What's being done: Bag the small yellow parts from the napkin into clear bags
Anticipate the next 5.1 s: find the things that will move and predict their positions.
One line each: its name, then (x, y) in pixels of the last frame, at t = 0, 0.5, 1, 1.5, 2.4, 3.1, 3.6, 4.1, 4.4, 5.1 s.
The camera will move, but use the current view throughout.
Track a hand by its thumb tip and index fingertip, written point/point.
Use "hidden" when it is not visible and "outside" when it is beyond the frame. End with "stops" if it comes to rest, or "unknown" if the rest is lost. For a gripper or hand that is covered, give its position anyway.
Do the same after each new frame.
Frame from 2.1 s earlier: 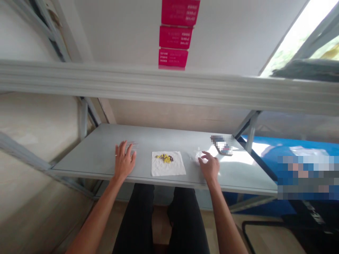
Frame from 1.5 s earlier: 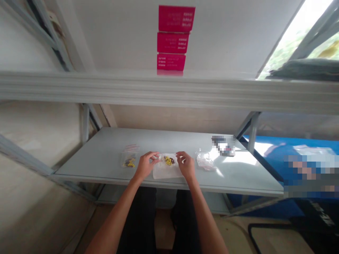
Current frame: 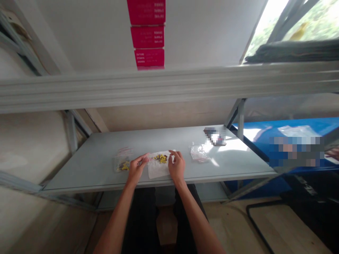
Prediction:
left hand: (148, 158)/(150, 154) (150, 158)/(151, 156) (155, 162)/(156, 157) (150, 158)/(149, 152) (153, 161)/(151, 153) (155, 163)/(155, 156) (148, 157)/(150, 155) (153, 161)/(153, 157) (153, 160)/(154, 160) (149, 158)/(150, 159)
right hand: (169, 156)/(166, 152) (168, 158)/(165, 158) (158, 162)/(156, 162) (167, 160)/(164, 160) (163, 159)/(159, 157) (161, 160)/(159, 160) (164, 160)/(161, 158) (160, 159)/(158, 160) (162, 159)/(157, 160) (159, 163)/(157, 162)

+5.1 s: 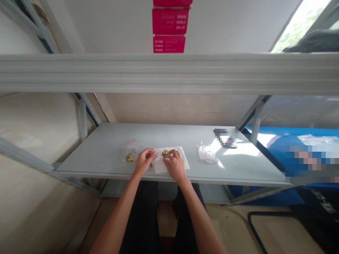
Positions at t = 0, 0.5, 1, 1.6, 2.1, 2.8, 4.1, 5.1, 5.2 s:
clear zip bag: (154, 159) (160, 162) (164, 161) (163, 165) (161, 167) (160, 166) (159, 168) (159, 164) (158, 164)
left hand: (156, 152)/(156, 154) (161, 156)/(160, 154) (161, 158)/(161, 154) (161, 158)/(161, 157) (161, 157)/(160, 159) (161, 156)/(160, 158) (162, 159)/(161, 159) (157, 156)/(157, 158) (157, 156)/(157, 157)
right hand: (165, 158)/(163, 157) (165, 156)/(160, 159) (171, 152)/(170, 155) (167, 156)/(166, 152) (162, 159)/(162, 162) (164, 157)/(164, 161) (164, 159)/(162, 165) stops

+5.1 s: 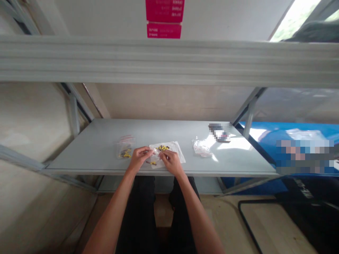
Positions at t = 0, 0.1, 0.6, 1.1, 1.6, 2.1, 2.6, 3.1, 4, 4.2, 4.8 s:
clear zip bag: (155, 159) (154, 159) (144, 156) (127, 145) stops
clear zip bag: hidden hidden hidden hidden (200, 147) (199, 144) (196, 146) (200, 148) (142, 154) (141, 153) (151, 157)
left hand: (153, 151)/(154, 153) (153, 152)/(154, 152) (143, 145)/(144, 149) (128, 146)/(125, 139) (129, 147)/(127, 141) (142, 146)/(145, 143) (141, 147)/(144, 147) (143, 149)/(146, 148) (143, 146)/(140, 145) (144, 146)/(141, 147) (153, 150)/(154, 152)
right hand: (160, 153)/(161, 161) (160, 153)/(161, 160) (161, 152)/(160, 158) (174, 148)/(170, 150) (199, 147)/(196, 146) (199, 146)/(197, 147) (198, 145)/(197, 144) (200, 145)/(197, 144) (156, 150)/(154, 150) stops

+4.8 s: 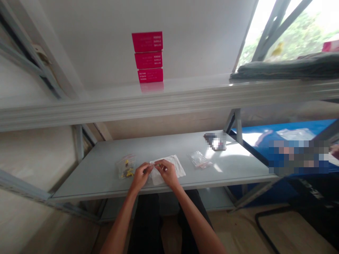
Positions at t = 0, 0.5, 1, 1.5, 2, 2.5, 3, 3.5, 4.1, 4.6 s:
clear zip bag: (151, 174) (143, 171) (146, 171) (150, 173) (146, 170) (149, 173) (145, 172) (147, 175) (148, 173) (152, 174)
left hand: (153, 166)/(154, 168) (141, 162)/(145, 166) (147, 163)/(147, 160) (152, 166)/(153, 163) (146, 163)/(148, 162) (150, 165)/(151, 163) (146, 163)/(146, 161) (152, 166)/(152, 163) (149, 163)/(152, 164) (153, 167)/(154, 163)
right hand: (155, 165)/(153, 165) (164, 163)/(160, 161) (159, 166)/(157, 167) (155, 165)/(152, 167) (158, 166)/(156, 167) (155, 166)/(151, 167) (167, 165)/(163, 164) (163, 165)/(160, 165) (167, 166)/(164, 166) (158, 167)/(157, 168)

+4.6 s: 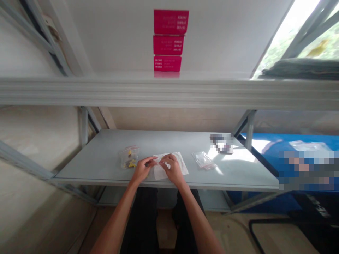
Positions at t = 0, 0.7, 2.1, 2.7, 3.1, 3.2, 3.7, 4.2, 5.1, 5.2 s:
clear zip bag: (155, 169) (157, 196) (153, 178) (154, 177) (155, 180) (154, 178) (156, 176) (158, 179) (148, 167) (149, 167)
left hand: (157, 162)/(158, 158) (150, 157)/(155, 161) (156, 167)/(155, 170) (156, 167)/(155, 167) (158, 170)/(157, 172) (157, 169)/(156, 170) (157, 168)/(156, 168) (158, 168)/(158, 170) (145, 156)/(149, 157) (146, 156)/(149, 157)
right hand: (162, 162)/(160, 164) (156, 180)/(159, 183) (159, 171)/(159, 174) (161, 170)/(161, 175) (160, 171)/(160, 177) (160, 170)/(160, 175) (162, 168)/(161, 172) (162, 169)/(160, 175) (202, 165)/(204, 160) (204, 164)/(203, 162)

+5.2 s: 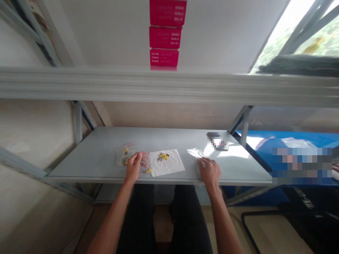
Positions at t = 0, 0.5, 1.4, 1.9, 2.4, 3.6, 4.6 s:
clear zip bag: (145, 164) (136, 158) (129, 155) stops
clear zip bag: (198, 157) (202, 159) (149, 164) (149, 164) (153, 167) (150, 165) (153, 169)
left hand: (142, 153)/(145, 154) (134, 148)/(135, 147) (151, 158)/(152, 159) (151, 158)/(152, 156) (154, 161)/(155, 158) (150, 158)/(153, 157) (156, 166)/(155, 159)
right hand: (200, 160)/(199, 158) (209, 157)/(207, 155) (164, 155)/(162, 157) (162, 160)/(159, 160) (157, 160)/(155, 161) (168, 155)/(163, 155) (156, 165)/(155, 167)

